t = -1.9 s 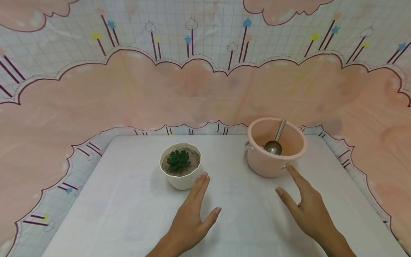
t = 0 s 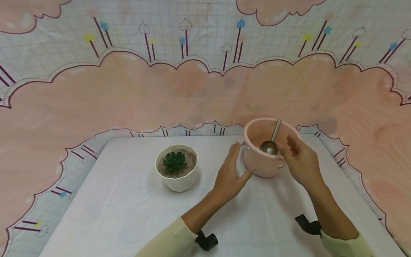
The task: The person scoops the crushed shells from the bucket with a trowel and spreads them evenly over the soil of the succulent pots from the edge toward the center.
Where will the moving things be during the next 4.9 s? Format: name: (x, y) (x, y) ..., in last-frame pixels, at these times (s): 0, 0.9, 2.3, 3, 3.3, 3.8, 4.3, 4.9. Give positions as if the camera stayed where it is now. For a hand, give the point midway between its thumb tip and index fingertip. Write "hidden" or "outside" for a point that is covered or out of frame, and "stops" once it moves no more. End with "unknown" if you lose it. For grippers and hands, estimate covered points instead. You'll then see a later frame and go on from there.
metal scoop trowel: (270, 144) (270, 144) (270, 144) (272, 137) (278, 129) (278, 136) (274, 140) (274, 140)
left hand: (242, 154) (248, 145) stops
right hand: (280, 139) (276, 130) (269, 126) (278, 115) (285, 112) (280, 120) (278, 127) (279, 128)

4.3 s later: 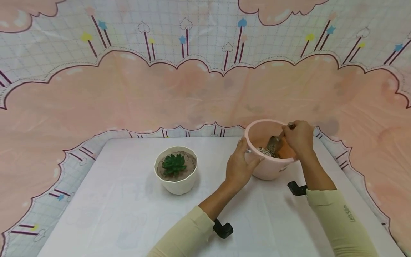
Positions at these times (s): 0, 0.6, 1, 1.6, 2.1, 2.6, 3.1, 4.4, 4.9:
metal scoop trowel: (275, 142) (276, 142) (271, 142) (270, 141) (268, 141) (266, 141) (264, 142) (264, 146) (266, 148)
right hand: (279, 128) (280, 129) (278, 129) (277, 126) (274, 126) (273, 126) (269, 126) (262, 132) (263, 136)

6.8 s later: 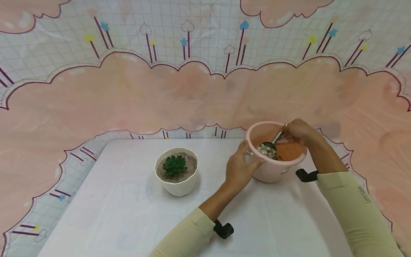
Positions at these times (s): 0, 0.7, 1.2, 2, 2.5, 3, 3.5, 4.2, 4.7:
metal scoop trowel: (270, 147) (269, 141) (270, 138) (271, 136) (276, 133) (284, 131) (283, 133) (269, 131) (252, 129)
left hand: (251, 149) (251, 149) (251, 149) (251, 149) (251, 149) (251, 149) (252, 149) (251, 149) (230, 149)
right hand: (273, 132) (277, 127) (282, 125) (286, 124) (292, 124) (300, 125) (299, 126) (285, 124) (268, 119)

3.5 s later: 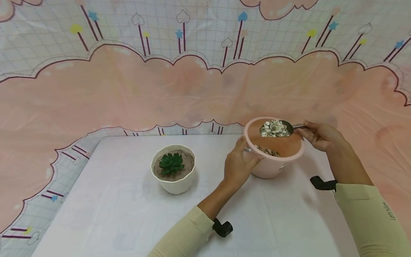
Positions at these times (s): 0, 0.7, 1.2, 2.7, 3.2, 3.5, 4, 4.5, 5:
metal scoop trowel: (281, 128) (267, 128) (250, 126) (205, 140) (201, 143) (201, 143) stops
left hand: (250, 146) (249, 145) (228, 146) (167, 165) stops
right hand: (297, 122) (283, 120) (266, 115) (220, 122) (216, 125) (215, 125) (214, 122) stops

